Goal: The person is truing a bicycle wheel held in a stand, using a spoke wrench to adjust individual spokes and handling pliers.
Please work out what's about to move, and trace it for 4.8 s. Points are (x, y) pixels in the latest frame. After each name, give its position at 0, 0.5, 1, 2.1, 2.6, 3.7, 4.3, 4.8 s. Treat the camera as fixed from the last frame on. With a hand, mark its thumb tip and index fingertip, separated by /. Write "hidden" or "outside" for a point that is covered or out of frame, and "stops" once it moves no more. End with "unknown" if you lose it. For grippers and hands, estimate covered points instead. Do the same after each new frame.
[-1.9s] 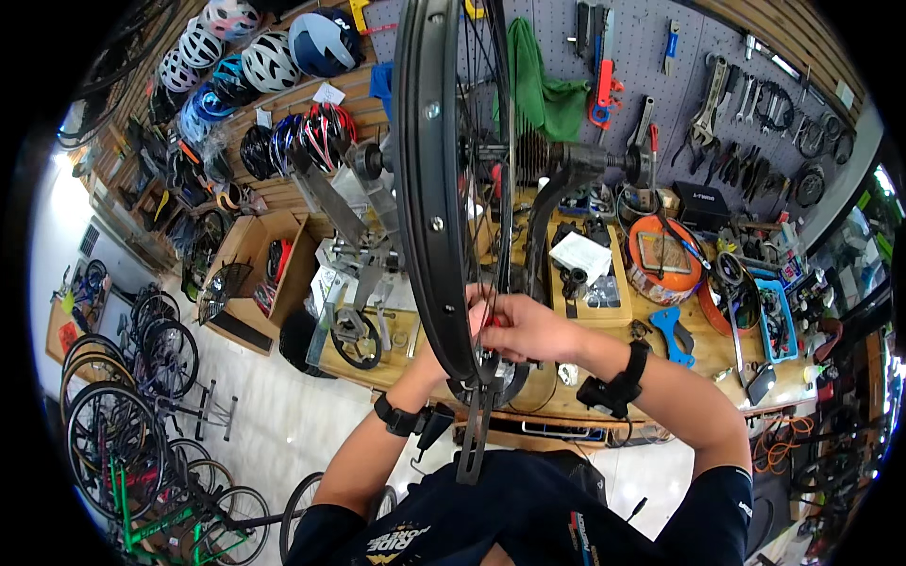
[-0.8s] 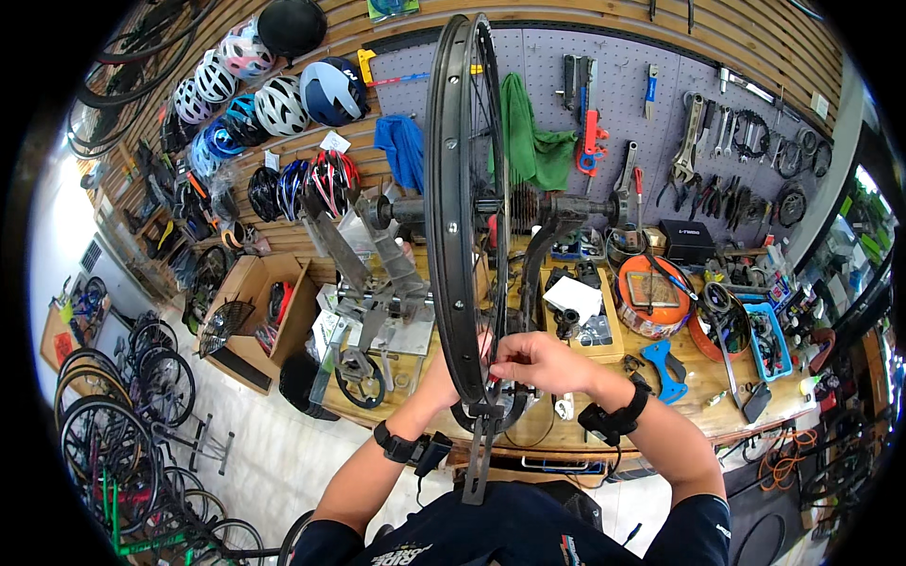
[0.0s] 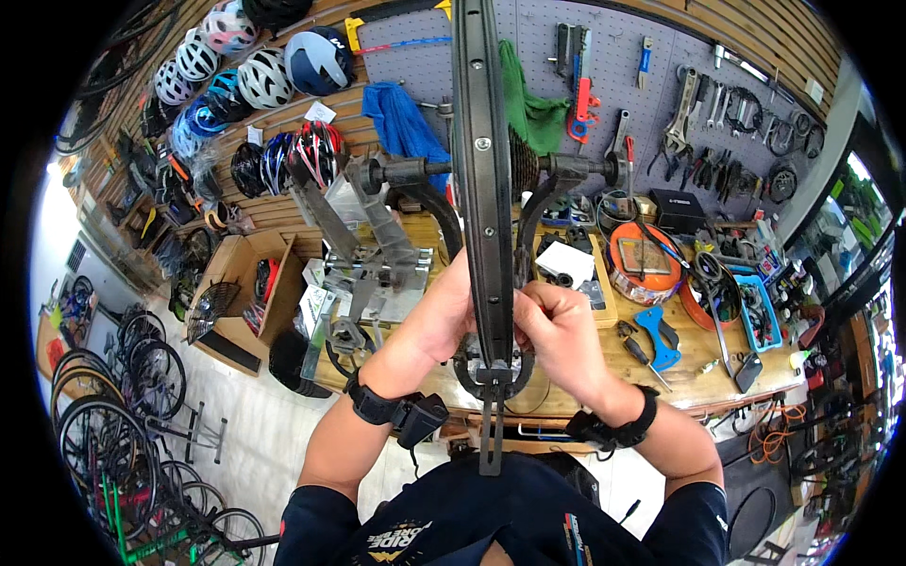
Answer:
black bicycle wheel: (484, 170) (472, 182) (475, 178) (482, 166) (464, 169) stops
red spoke wrench: (569, 343) (613, 350) (605, 373) (586, 346) (563, 312) (495, 324) (483, 329) (481, 326)
left hand: (492, 231)/(500, 281) (349, 185)/(445, 174) (474, 276)/(488, 278) (448, 241)/(448, 218) (448, 259)/(460, 266) (462, 263)/(465, 261) (486, 286)/(481, 278) (482, 294)/(480, 283)
right hand: (509, 297)/(514, 330) (618, 332)/(610, 355) (608, 358)/(609, 378) (577, 353)/(574, 343) (562, 316)/(553, 305) (490, 336)/(488, 323) (477, 342)/(472, 332) (478, 324)/(471, 327)

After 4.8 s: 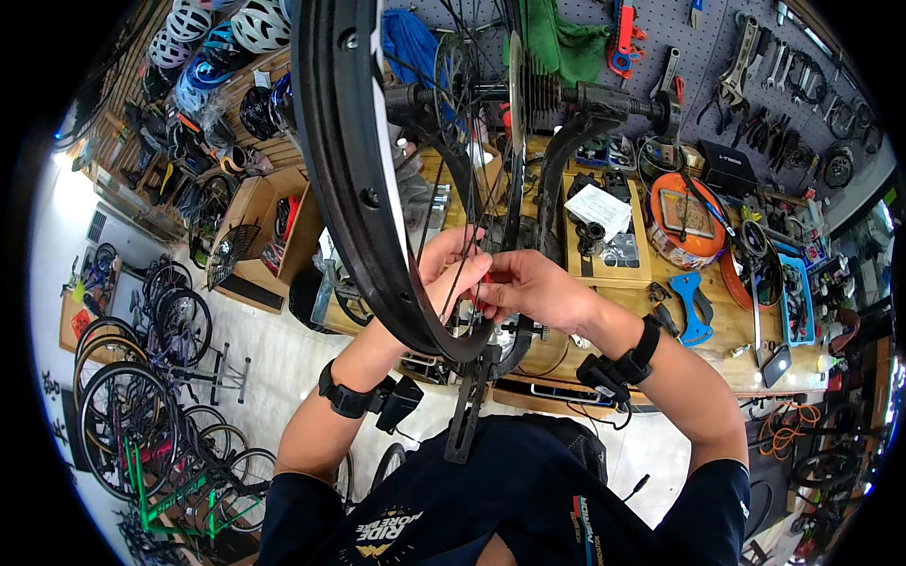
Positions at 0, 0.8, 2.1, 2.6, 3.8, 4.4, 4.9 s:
black bicycle wheel: (467, 99) (472, 95) (456, 99) (451, 93) (449, 97) (455, 90) (462, 96)
left hand: (479, 256)/(483, 238) (475, 250)/(482, 237) (478, 228)/(487, 248) (467, 216)/(473, 245) (473, 227)/(476, 246) (485, 242)/(487, 253) (481, 240)/(488, 243)
right hand: (477, 289)/(471, 289) (482, 298)/(464, 297) (457, 296)/(460, 285) (468, 306)/(461, 301) (464, 303)/(463, 298) (457, 293)/(463, 272) (491, 278)/(488, 280)

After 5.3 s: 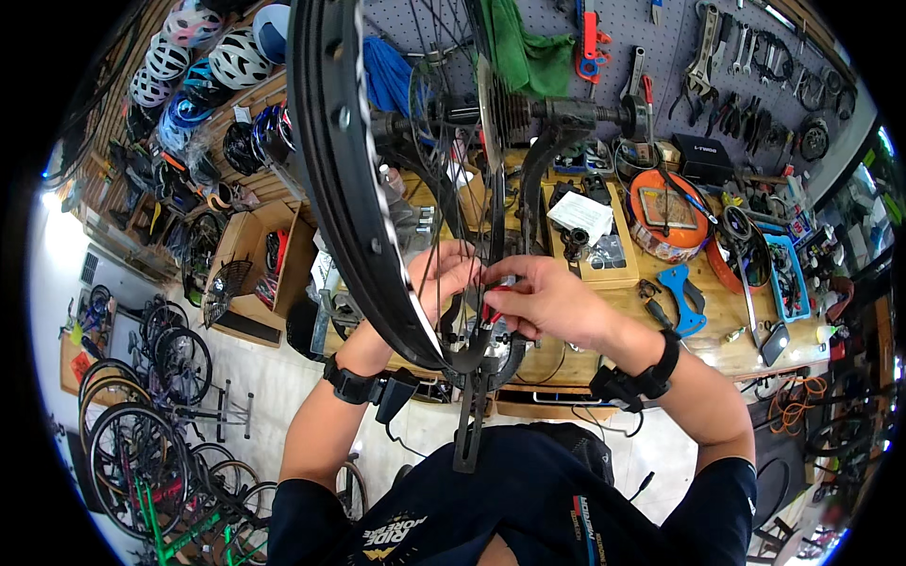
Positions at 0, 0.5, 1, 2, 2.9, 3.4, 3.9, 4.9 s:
black bicycle wheel: (450, 116) (447, 118) (449, 118) (434, 119) (431, 118) (438, 118) (438, 120) (457, 115)
red spoke wrench: (493, 300) (480, 312) (469, 316) (463, 315) (462, 316) (468, 303) (464, 308) (501, 266)
left hand: (469, 262)/(478, 257) (473, 267)/(478, 247) (471, 264)/(478, 249) (460, 241)/(476, 262) (457, 244)/(476, 259) (464, 249)/(478, 256) (466, 249)/(479, 259) (462, 241)/(473, 228)
right hand: (490, 294)/(485, 292) (471, 303)/(477, 313) (461, 306)/(468, 316) (466, 298)/(458, 323) (463, 302)/(464, 316) (450, 302)/(456, 288) (460, 311)/(466, 327) (503, 259)/(500, 264)

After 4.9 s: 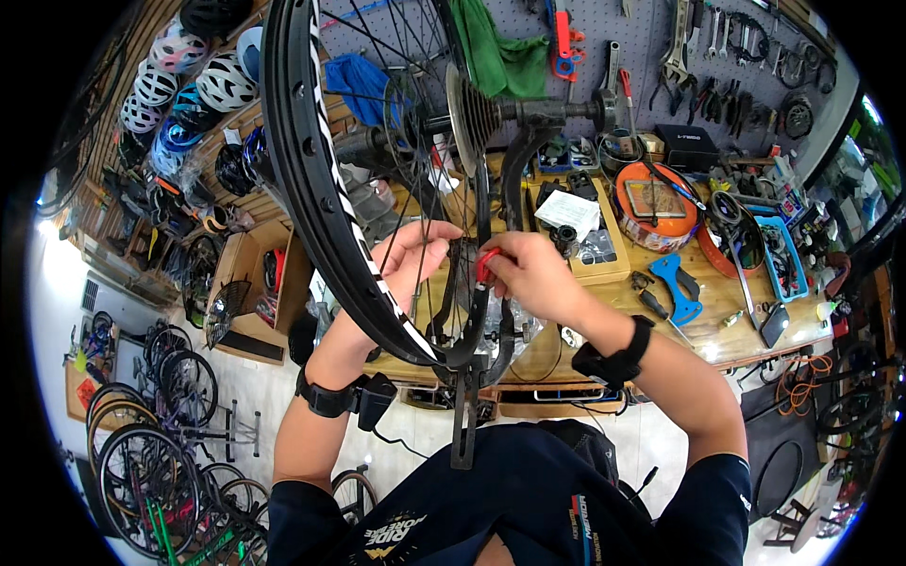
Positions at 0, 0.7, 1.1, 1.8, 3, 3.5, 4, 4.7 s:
black bicycle wheel: (430, 125) (426, 126) (430, 126) (452, 124) (428, 127) (420, 132) (428, 125) (421, 126)
red spoke wrench: (486, 266) (454, 311) (452, 311) (460, 306) (438, 317) (456, 315) (459, 301) (446, 313)
left hand: (443, 243)/(454, 231) (452, 262)/(449, 222) (452, 258)/(450, 221) (466, 258)/(469, 220) (432, 245)/(446, 228) (456, 266)/(458, 239) (435, 236)/(443, 226) (439, 209)/(453, 217)
right hand: (487, 259)/(485, 265) (455, 319)/(439, 317) (442, 308)/(436, 320) (441, 318)/(438, 296) (452, 313)/(418, 321) (446, 327)/(459, 311) (447, 313)/(450, 316) (425, 317)/(445, 332)

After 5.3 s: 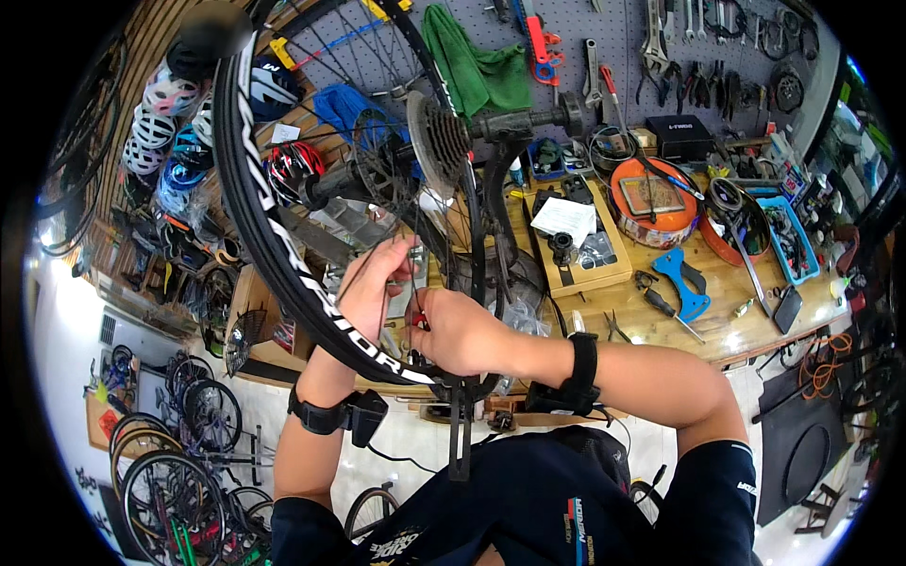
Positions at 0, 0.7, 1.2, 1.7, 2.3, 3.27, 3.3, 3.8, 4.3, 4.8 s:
red spoke wrench: (419, 324) (417, 339) (444, 323) (435, 338) (443, 327) (444, 329) (446, 330) (445, 327) (453, 320) (455, 323)
left hand: (397, 240)/(416, 244) (390, 237)/(413, 242) (428, 273)/(430, 253) (414, 244)/(432, 245) (427, 260)/(437, 250) (426, 265)/(433, 255) (430, 269)/(434, 258) (433, 268)/(437, 255) (440, 275)/(441, 256) (440, 277)/(440, 257)
right hand: (409, 338)/(420, 328) (423, 326)/(397, 335) (431, 340)/(451, 317) (444, 331)/(418, 342) (427, 340)/(452, 326) (433, 349)/(445, 344) (433, 351)/(451, 345) (438, 339)/(441, 349) (439, 326)/(459, 322) (441, 336)/(463, 331)

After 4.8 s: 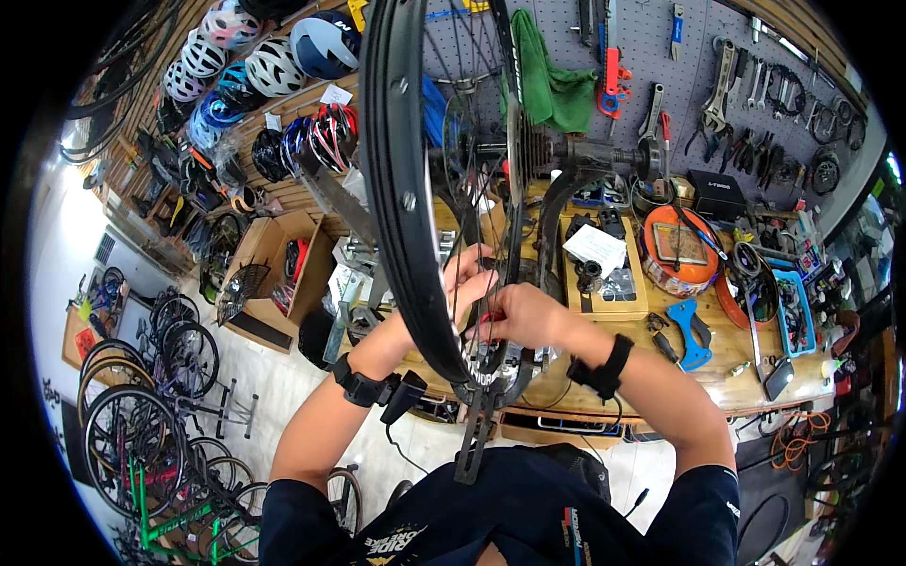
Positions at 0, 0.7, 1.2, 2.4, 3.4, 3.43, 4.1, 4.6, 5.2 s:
red spoke wrench: (488, 324) (497, 320) (511, 317) (491, 323) (482, 322) (482, 322) (485, 330) (489, 315) (501, 316)
left hand: (491, 278)/(489, 257) (490, 270)/(494, 250) (497, 277)/(495, 250) (462, 239)/(485, 244) (482, 236)/(493, 242) (483, 237)/(493, 242) (490, 249)/(496, 250) (496, 263)/(500, 260) (495, 272)/(499, 266)
right hand: (473, 334)/(493, 333) (499, 321)/(494, 328) (498, 322)/(501, 335) (475, 338)/(487, 328) (477, 332)/(478, 341) (474, 334)/(481, 341) (496, 327)/(478, 335) (481, 325)/(492, 318) (479, 321)/(486, 311)

